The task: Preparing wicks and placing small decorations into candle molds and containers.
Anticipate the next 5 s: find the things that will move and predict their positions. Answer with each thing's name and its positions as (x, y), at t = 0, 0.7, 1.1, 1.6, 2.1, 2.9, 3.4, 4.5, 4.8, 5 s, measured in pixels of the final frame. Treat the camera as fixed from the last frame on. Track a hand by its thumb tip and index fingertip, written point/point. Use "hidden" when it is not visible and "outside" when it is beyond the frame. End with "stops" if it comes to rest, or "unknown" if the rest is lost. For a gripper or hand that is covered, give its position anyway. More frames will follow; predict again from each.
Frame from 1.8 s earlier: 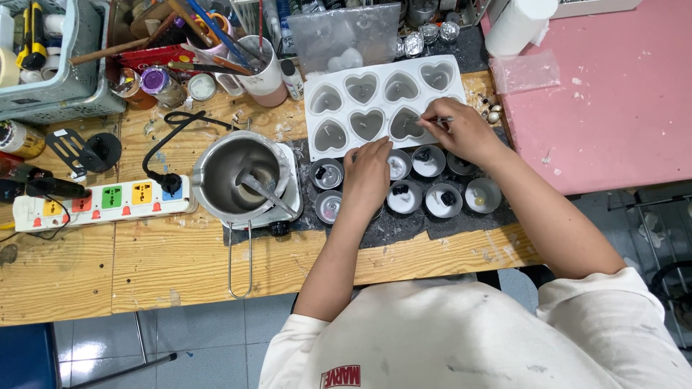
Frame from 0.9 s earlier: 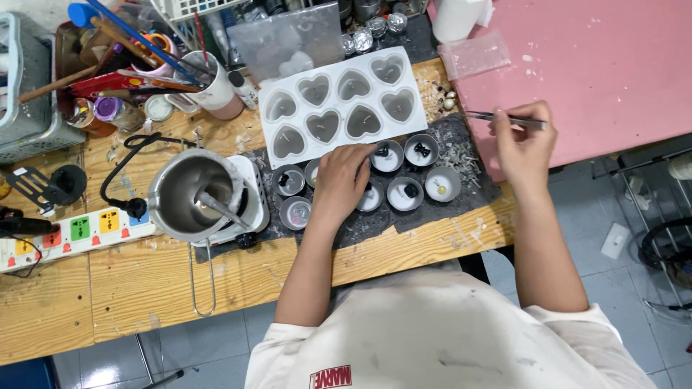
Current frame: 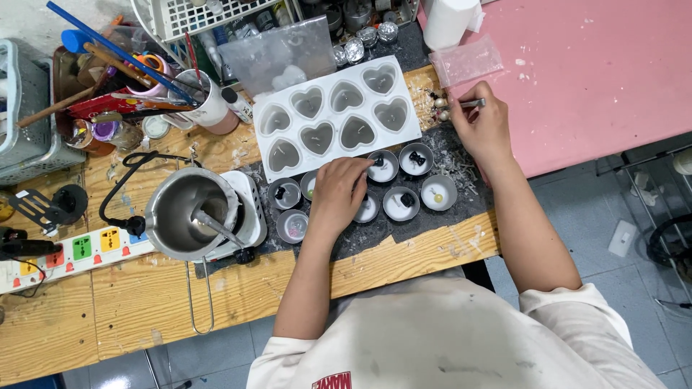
metal tweezers: (463, 105) (458, 106) (464, 106) (466, 106) (475, 107) (492, 115) (497, 124) (422, 136) (367, 170) (367, 170)
yellow bead: hidden hidden hidden hidden hidden hidden (402, 134) (340, 184) stops
left hand: (365, 177)/(370, 162) (359, 175)/(362, 160) (350, 171)/(351, 157) (351, 171)/(351, 157) (392, 152)/(394, 136) (445, 112)/(439, 104) (403, 143)/(401, 130) (328, 185)/(332, 167) (330, 191)/(332, 170) (332, 192)/(333, 172)
right hand: (454, 101)/(469, 105) (449, 101)/(465, 105) (453, 101)/(466, 106) (455, 101)/(468, 106) (467, 102)/(481, 106) (481, 104)/(490, 113) (483, 117)/(474, 116) (410, 125)/(398, 138) (368, 174)/(367, 166) (368, 174)/(369, 164)

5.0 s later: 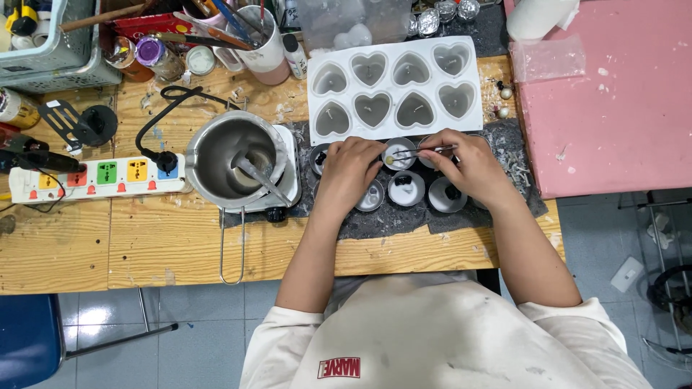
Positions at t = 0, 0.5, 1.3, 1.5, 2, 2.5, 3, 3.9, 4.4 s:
metal tweezers: (424, 151) (417, 152) (556, 87) (546, 78) (532, 82) (534, 83) (536, 81) (534, 84) (531, 83)
right hand: (424, 155)/(427, 146) (419, 153)/(419, 147) (559, 78)/(563, 82) (546, 67)/(557, 72) (527, 79)/(538, 79) (533, 77)/(542, 81) stops

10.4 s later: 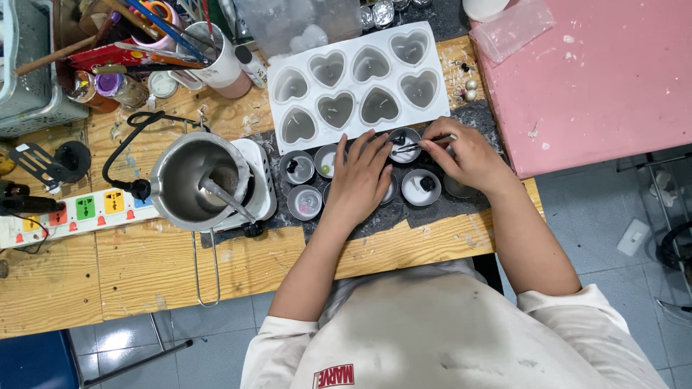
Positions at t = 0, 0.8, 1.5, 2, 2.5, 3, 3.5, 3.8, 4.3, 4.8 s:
metal tweezers: (424, 144) (420, 143) (496, 114) (555, 85) (550, 84) (546, 84) (551, 85) (547, 86) stops
left hand: (389, 169)/(389, 143) (389, 171)/(388, 145) (396, 168)/(394, 138) (456, 64)/(460, 63) (453, 58)/(456, 63) (461, 72)/(462, 67) (439, 116)/(445, 109) (426, 144)/(435, 137) (422, 154)/(424, 146) (421, 160)/(418, 150)
right hand: (423, 146)/(428, 142) (420, 146)/(423, 142) (482, 109)/(491, 106) (573, 80)/(571, 85) (571, 80)/(568, 86) (563, 79)/(561, 85) (575, 81)/(570, 84) stops

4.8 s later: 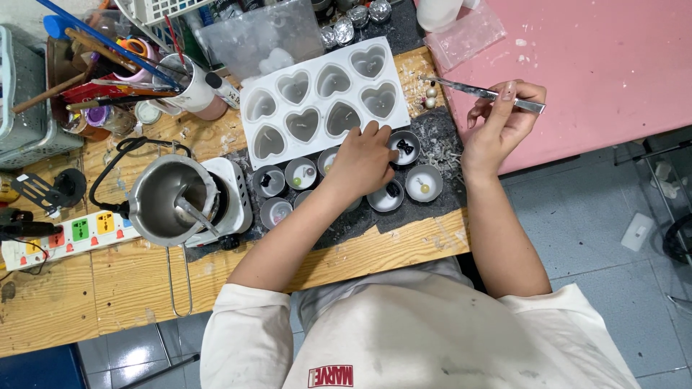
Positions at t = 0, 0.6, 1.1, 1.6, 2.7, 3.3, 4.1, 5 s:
metal tweezers: (489, 94) (488, 95) (487, 91) (431, 106) (397, 115) (400, 129) (379, 161) (383, 157)
tealight cup with black bow: hidden hidden hidden (364, 155) (367, 138) (324, 143) (328, 145) (333, 145)
left hand: (387, 170)/(384, 161) (390, 174)/(384, 161) (384, 171)/(386, 160) (360, 179)/(362, 151) (384, 163)/(354, 117) (341, 168)/(307, 125) (344, 168)/(311, 127) (349, 168)/(315, 128)
right hand: (510, 87)/(509, 93) (509, 87)/(508, 93) (508, 86)/(501, 84) (435, 105)/(431, 105) (402, 115)/(397, 114) (389, 136)/(386, 122) (365, 162)/(366, 155) (368, 160)/(374, 153)

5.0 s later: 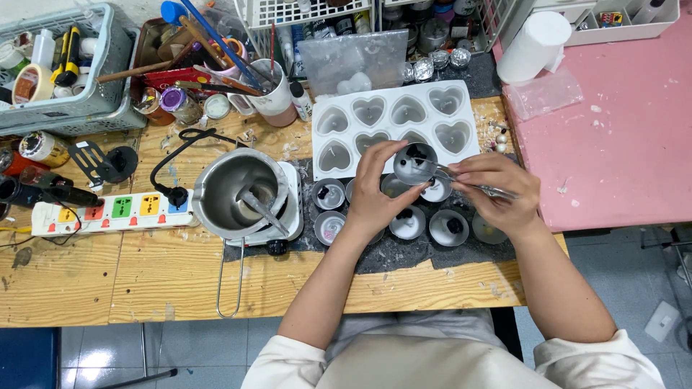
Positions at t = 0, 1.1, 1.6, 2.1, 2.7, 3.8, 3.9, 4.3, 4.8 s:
metal tweezers: (471, 182) (494, 160) (458, 169) (460, 167) (466, 164) (511, 145) (528, 147) (489, 194) (467, 196)
tealight cup with black bow: (415, 163) (437, 181) (435, 182) (439, 181) (444, 178) (435, 172) (434, 170) (437, 169) (436, 162)
left hand: (424, 188)/(404, 144) (443, 216)/(432, 166) (438, 216)/(422, 160) (439, 218)/(423, 162) (442, 211)/(422, 154) (443, 191)/(420, 161) (443, 190)/(419, 160) (450, 183)/(424, 156) (448, 175)/(424, 148)
right hand: (454, 183)/(464, 176) (485, 167)/(495, 162) (453, 174)/(455, 169) (453, 170)/(461, 168) (457, 167)/(462, 163) (503, 130)/(487, 130) (531, 128)/(512, 135) (479, 195)/(489, 187) (458, 200)/(470, 196)

